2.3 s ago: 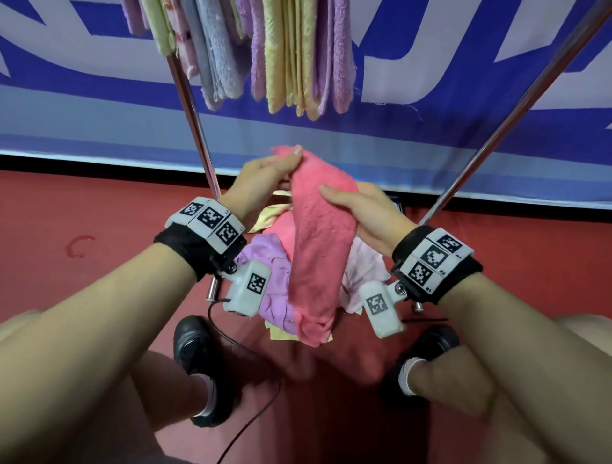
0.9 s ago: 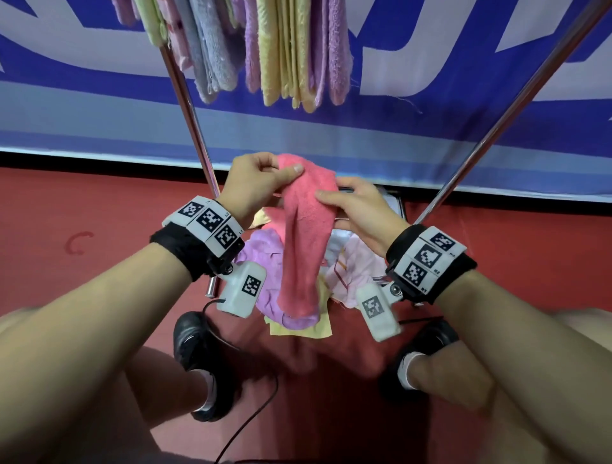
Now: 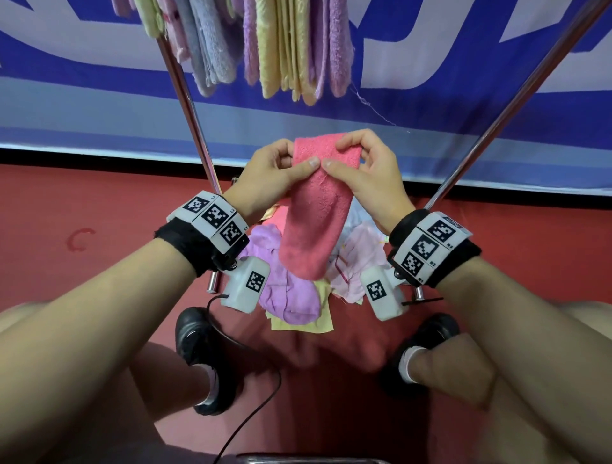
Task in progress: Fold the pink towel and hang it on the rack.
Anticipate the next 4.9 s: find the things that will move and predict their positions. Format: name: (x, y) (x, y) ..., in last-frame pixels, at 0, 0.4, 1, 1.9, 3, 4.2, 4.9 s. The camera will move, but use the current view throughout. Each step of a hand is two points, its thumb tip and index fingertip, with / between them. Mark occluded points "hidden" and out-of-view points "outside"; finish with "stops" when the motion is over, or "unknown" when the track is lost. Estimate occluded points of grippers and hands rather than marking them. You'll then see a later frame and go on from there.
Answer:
coral pink towel: (316, 206) (332, 213) (330, 192) (317, 214) (353, 49) outside outside
left hand: (322, 161)/(309, 164) (319, 184)/(322, 185) (328, 180)/(330, 193) (319, 165)/(310, 177) outside unknown
right hand: (324, 164)/(338, 151) (331, 166)/(349, 146) (341, 159)/(352, 138) (334, 168)/(341, 150) outside outside unknown

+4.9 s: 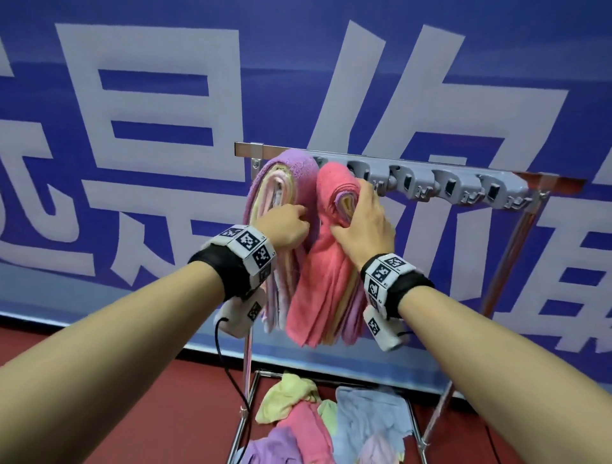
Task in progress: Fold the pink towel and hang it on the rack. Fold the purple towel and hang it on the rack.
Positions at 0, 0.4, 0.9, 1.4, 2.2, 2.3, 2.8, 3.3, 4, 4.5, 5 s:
coral pink towel: (322, 256) (328, 239) (328, 232) (310, 239) (331, 227) (325, 230) (361, 346) stops
purple towel: (273, 448) (273, 448) (273, 448) (273, 448) (273, 448) (273, 448) (273, 448) (309, 462) (364, 460) outside outside
left hand: (304, 219)/(306, 216) (305, 235)/(311, 239) (341, 243)/(333, 241) (298, 284)/(294, 247) (335, 301)/(345, 288) (326, 307)/(336, 291) (308, 411)/(300, 394) (299, 453)/(294, 444) (337, 412)/(325, 414) (338, 393)/(334, 388) (355, 404)/(350, 417)
right hand: (334, 225)/(359, 181) (324, 243)/(363, 191) (325, 253)/(361, 217) (312, 261)/(345, 239) (362, 260)/(377, 236) (349, 268)/(366, 244) (317, 411)/(339, 381) outside (342, 406)/(348, 418) (390, 425)/(388, 426) (351, 418)/(349, 411)

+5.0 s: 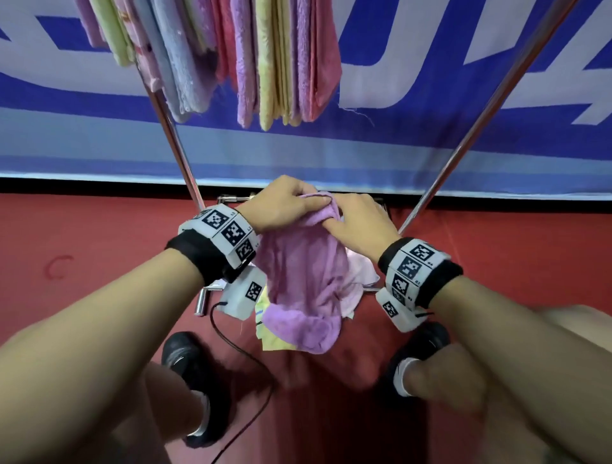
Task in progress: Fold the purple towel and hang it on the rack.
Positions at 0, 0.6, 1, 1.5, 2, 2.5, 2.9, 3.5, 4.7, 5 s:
purple towel: (304, 268) (325, 265) (343, 271) (340, 274) (325, 279) (314, 291) (325, 283) (312, 278) (317, 287) (318, 283)
left hand: (325, 198)/(319, 215) (305, 202)/(287, 212) (287, 233)/(300, 218) (308, 212)/(315, 224) (302, 225)/(311, 201) (322, 227)/(322, 214) (315, 213)/(317, 200) (291, 224)/(285, 226) (310, 251)/(312, 240) (309, 233)/(299, 229)
right hand: (321, 216)/(318, 210) (335, 198)/(346, 215) (350, 181)/(365, 194) (349, 179)/(368, 196) (329, 205)/(330, 221) (323, 219)/(314, 218) (306, 212)/(311, 211) (342, 202)/(334, 201) (336, 219)/(344, 198) (337, 213)/(346, 183)

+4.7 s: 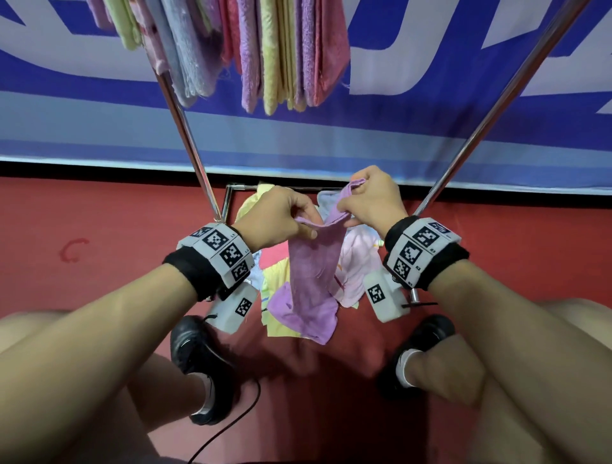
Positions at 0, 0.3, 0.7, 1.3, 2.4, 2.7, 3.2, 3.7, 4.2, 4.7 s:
purple towel: (313, 268) (313, 264) (311, 266) (318, 255) (330, 210) (334, 212) (337, 209) (325, 222) (328, 211) (330, 211)
left hand: (314, 238)/(316, 227) (314, 221)/(303, 216) (319, 224)/(311, 214) (324, 206)/(310, 206) (315, 192)/(311, 193) (320, 197)/(322, 191) (334, 197)/(333, 200) (321, 173)/(298, 185) (323, 185)/(308, 186) (317, 176)/(312, 177)
right hand: (341, 207)/(350, 186) (343, 200)/(352, 170) (339, 208)/(323, 192) (329, 187)/(327, 191) (349, 145)/(339, 150) (351, 142)/(342, 146) (356, 132)/(351, 138) (333, 161)/(328, 162) (340, 155)/(332, 156) (346, 148)/(341, 149)

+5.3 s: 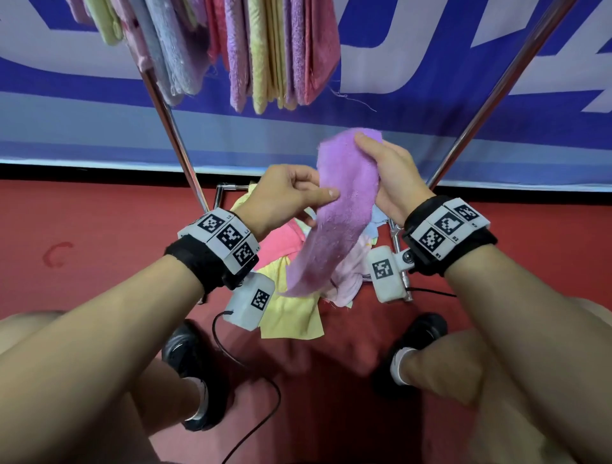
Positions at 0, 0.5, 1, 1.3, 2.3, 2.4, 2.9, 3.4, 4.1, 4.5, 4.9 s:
purple towel: (339, 210) (313, 221) (349, 213) (396, 86) outside outside outside outside outside outside outside
left hand: (333, 196)/(319, 199) (313, 163)/(304, 169) (330, 125)/(331, 138) outside/(443, 26) unknown
right hand: (354, 136)/(344, 145) (315, 173)/(313, 178) (330, 175)/(330, 172) outside/(416, 16) outside outside outside unknown

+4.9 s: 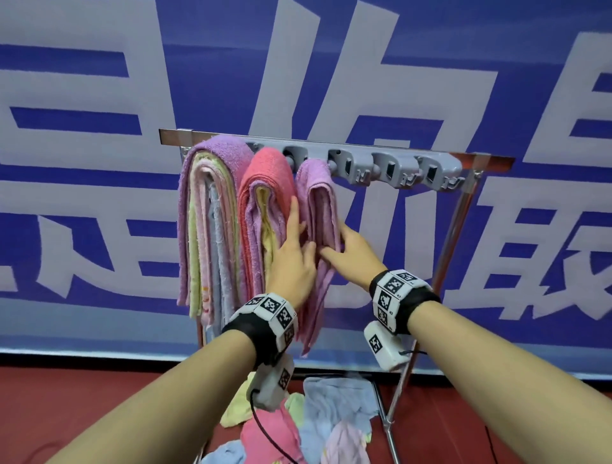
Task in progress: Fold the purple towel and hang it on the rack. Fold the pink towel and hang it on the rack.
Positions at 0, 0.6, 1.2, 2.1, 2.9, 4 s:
purple towel: (320, 234) (328, 216) (317, 309) stops
pale pink striped towel: (344, 445) (344, 445) (344, 445) (336, 447) outside (317, 460)
left hand: (314, 240)/(296, 195) (292, 265)/(294, 227) (315, 377)/(310, 373) (317, 460)/(314, 452) (317, 372)/(320, 385) (317, 405)/(321, 399)
right hand: (323, 247)/(317, 226) (366, 234)/(351, 217) (315, 338)/(318, 312) outside (308, 379)/(313, 377) (305, 371)/(307, 380)

